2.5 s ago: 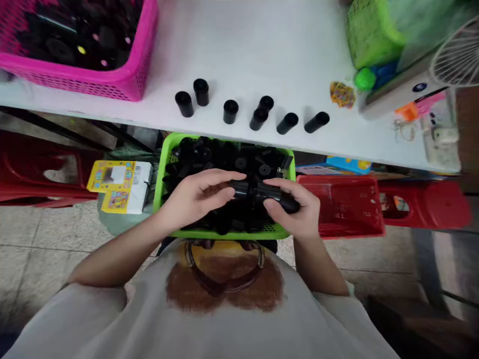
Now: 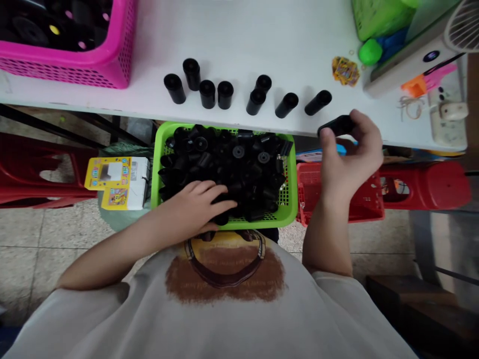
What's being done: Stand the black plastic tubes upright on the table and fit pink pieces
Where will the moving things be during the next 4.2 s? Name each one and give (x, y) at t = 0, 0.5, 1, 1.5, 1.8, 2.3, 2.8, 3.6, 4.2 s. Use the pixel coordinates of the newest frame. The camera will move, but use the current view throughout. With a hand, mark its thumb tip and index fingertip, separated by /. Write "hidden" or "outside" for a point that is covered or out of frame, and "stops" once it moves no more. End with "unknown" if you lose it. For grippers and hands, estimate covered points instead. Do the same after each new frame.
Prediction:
black plastic tube: (337, 126) (324, 111) stops
black plastic tube: hidden hidden (204, 197) (215, 199) (220, 196) (242, 197) (241, 189) (270, 100) (270, 100)
black plastic tube: hidden hidden (200, 179) (212, 183) (215, 184) (205, 181) (214, 184) (169, 176) (191, 182)
left hand: (221, 218)/(236, 201) (228, 207)/(228, 197) (190, 129)/(221, 164) (205, 143)/(228, 165) (209, 145)/(227, 171) (195, 145)/(210, 162) (210, 153)/(228, 168) (195, 183)/(167, 176) (211, 190)/(189, 175)
right hand: (316, 139)/(337, 115) (338, 112)/(390, 77) (247, 196)/(237, 191) (220, 210)/(214, 192) (223, 204)/(216, 197) (233, 198)/(233, 185) (222, 201)/(213, 176) (264, 135)/(263, 122) (255, 190)/(249, 191)

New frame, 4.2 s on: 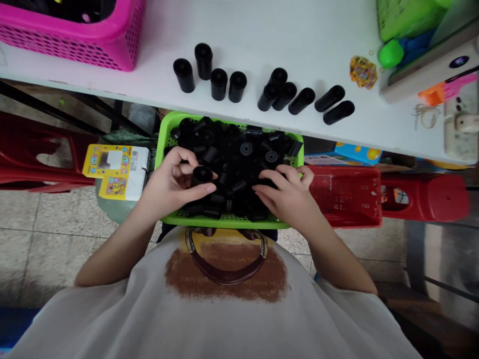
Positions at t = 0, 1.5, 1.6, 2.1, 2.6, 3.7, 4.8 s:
black plastic tube: (202, 177) (167, 90) (169, 80) (180, 63) stops
black plastic tube: hidden hidden hidden hidden (271, 178) (243, 173) (250, 181)
black plastic tube: hidden hidden hidden (258, 170) (288, 155) (266, 172) hidden
left hand: (217, 186)/(194, 169) (199, 115)/(165, 84) (193, 108)/(161, 69) (198, 124)/(179, 57) (273, 195)/(274, 171) (251, 184)/(246, 164) (258, 197)/(252, 177)
right hand: (259, 189)/(253, 190) (318, 163)/(310, 146) (294, 170)/(293, 155) (256, 179)/(251, 165) (276, 152)/(276, 150) (269, 163)/(254, 161) unknown

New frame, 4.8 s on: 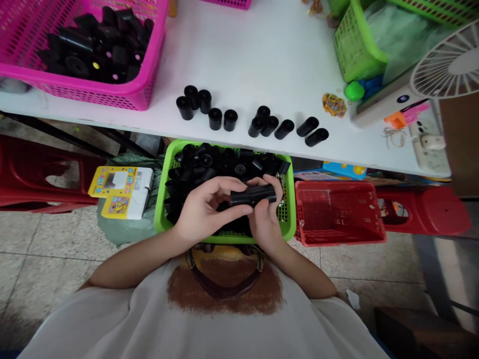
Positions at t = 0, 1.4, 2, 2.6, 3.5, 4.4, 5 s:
black plastic tube: (241, 197) (203, 122) stops
black plastic tube: hidden (276, 189) (255, 200) (305, 135) (291, 135) stops
black plastic tube: hidden hidden hidden hidden hidden (230, 196) (266, 186)
black plastic tube: hidden hidden hidden hidden hidden (208, 195) (223, 190)
left hand: (249, 211)/(243, 193) (237, 195)/(244, 181) (237, 204)/(252, 191) (193, 216)/(201, 185) (206, 198)/(206, 199) (220, 174)/(225, 179) (221, 168)/(222, 172)

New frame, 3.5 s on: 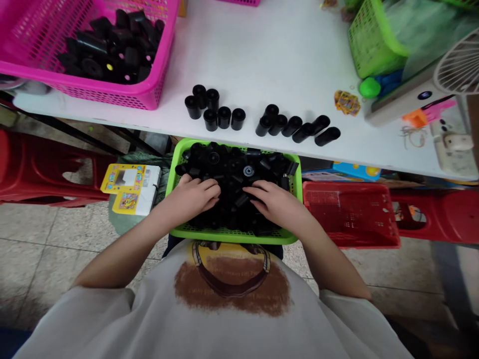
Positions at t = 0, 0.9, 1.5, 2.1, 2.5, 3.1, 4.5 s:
black plastic tube: hidden (238, 194) (276, 185) (250, 198) (237, 209) (252, 145) (255, 121)
black plastic tube: hidden (214, 194) (228, 189) (227, 197) (225, 203) (198, 206) (211, 197)
left hand: (212, 196)/(212, 198) (227, 172)/(232, 177) (228, 167)/(228, 170) (231, 181)/(237, 186) (237, 209)/(240, 181) (208, 212)/(190, 185) (231, 210)/(224, 193)
right hand: (254, 199)/(239, 191) (238, 205)/(237, 184) (268, 191)/(283, 163) (239, 206)/(219, 193) (234, 225)/(217, 191) (242, 154)/(243, 139) (230, 192)/(221, 192)

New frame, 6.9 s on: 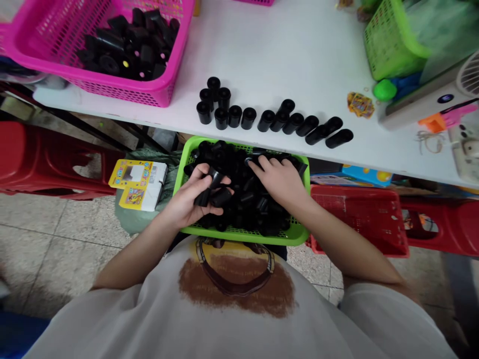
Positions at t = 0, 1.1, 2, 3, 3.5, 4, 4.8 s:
black plastic tube: hidden (241, 186) (277, 127) stops
black plastic tube: (220, 197) (224, 194) (215, 184) (262, 137) (263, 127) stops
black plastic tube: (202, 196) (208, 211) (193, 190) (194, 184) (199, 188) (204, 193) (212, 194)
black plastic tube: hidden hidden hidden hidden hidden (250, 176) (238, 199)
left hand: (214, 177)/(207, 175) (226, 194)/(225, 193) (220, 193)/(200, 172) (211, 179)/(202, 170) (212, 192)/(202, 178) (218, 197)/(206, 183) (235, 204)/(218, 179)
right hand: (265, 171)/(249, 163) (242, 195)/(231, 175) (263, 167)/(257, 174) (264, 140)/(253, 129) (249, 176)/(251, 176) (244, 180)/(242, 177) (238, 207)/(228, 191)

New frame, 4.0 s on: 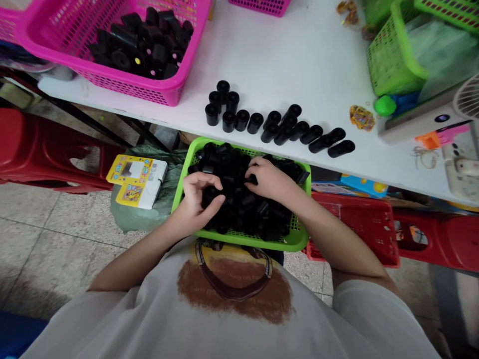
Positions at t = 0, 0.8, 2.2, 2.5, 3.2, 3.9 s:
black plastic tube: (210, 194) (219, 196) (198, 114) (209, 113) stops
black plastic tube: (252, 179) (243, 202) (293, 242) (283, 226) (270, 203) (247, 202)
left hand: (222, 199)/(212, 185) (239, 207)/(224, 181) (211, 127)/(197, 93) (206, 136)/(200, 92) (200, 172)/(207, 164) (240, 200)/(249, 192)
right hand: (246, 183)/(244, 180) (242, 210)/(233, 194) (260, 240)/(270, 244) unknown

